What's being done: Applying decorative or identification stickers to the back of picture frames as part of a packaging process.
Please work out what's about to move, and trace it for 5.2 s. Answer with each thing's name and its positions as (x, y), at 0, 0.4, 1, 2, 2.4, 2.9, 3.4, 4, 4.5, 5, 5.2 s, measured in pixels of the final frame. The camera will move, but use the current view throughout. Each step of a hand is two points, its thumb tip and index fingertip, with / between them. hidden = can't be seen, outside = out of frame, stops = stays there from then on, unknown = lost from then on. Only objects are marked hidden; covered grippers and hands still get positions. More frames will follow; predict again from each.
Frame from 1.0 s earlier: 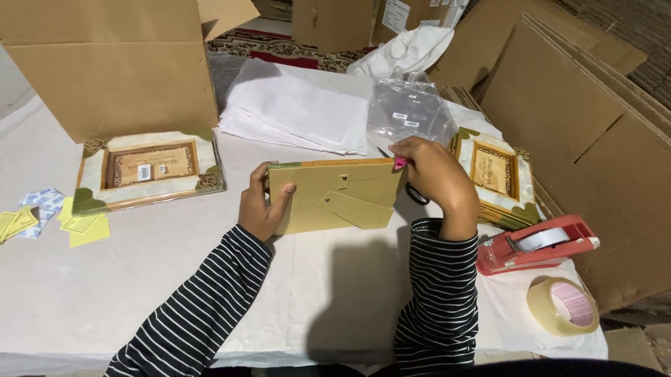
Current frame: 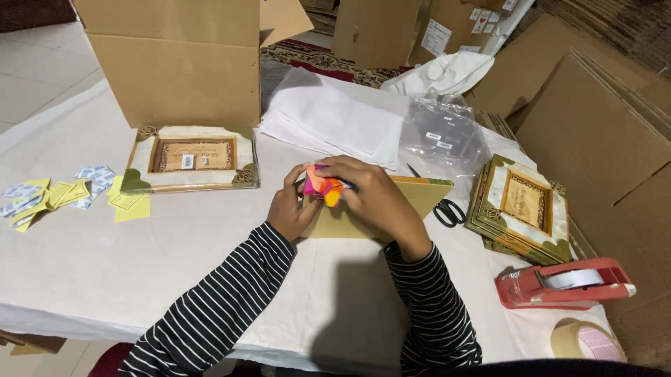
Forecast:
picture frame with tan easel back: (362, 209) (366, 208) (371, 206) (362, 205) (360, 206) (356, 216) (368, 228) (372, 231) stops
small multicolored cloth: (325, 186) (369, 182) (446, 182) (355, 180) (360, 182) (367, 196) (354, 202) (330, 204) stops
left hand: (319, 198)/(304, 167) (322, 196)/(309, 166) (322, 196)/(307, 170) (324, 194)/(315, 169) (322, 193)/(313, 169) (326, 203)/(319, 183) (325, 210)/(313, 187) (324, 214)/(309, 190) (323, 213)/(309, 186) (324, 210)/(311, 182) (323, 210)/(319, 184)
right hand: (349, 191)/(319, 177) (386, 186)/(361, 175) (459, 187)/(438, 174) (371, 183)/(341, 168) (374, 184)/(349, 173) (383, 195)/(358, 188) (366, 201)/(344, 190) (352, 203)/(323, 192) (327, 224)/(322, 196) (329, 201)/(323, 195) (328, 201)/(322, 195)

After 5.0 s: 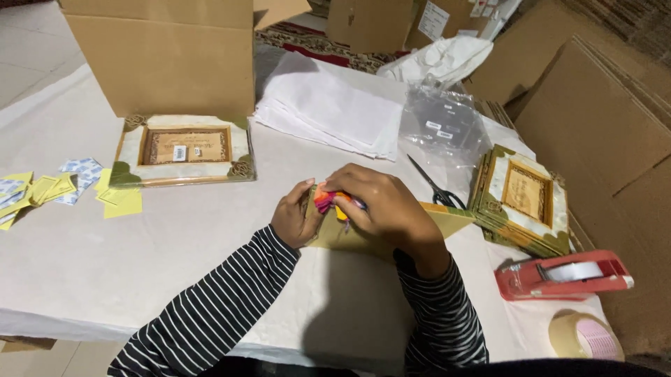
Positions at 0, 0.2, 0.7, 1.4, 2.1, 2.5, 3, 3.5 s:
small multicolored cloth: (334, 202) (333, 202) (351, 202) (350, 189) (428, 212) (468, 202) (414, 199) (322, 198)
right hand: (332, 199)/(325, 193) (331, 200)/(325, 193) (346, 202)/(335, 197) (353, 188)/(337, 179) (434, 207)/(413, 201) (459, 204)/(452, 203) (412, 208)/(399, 199) (325, 195)/(311, 189)

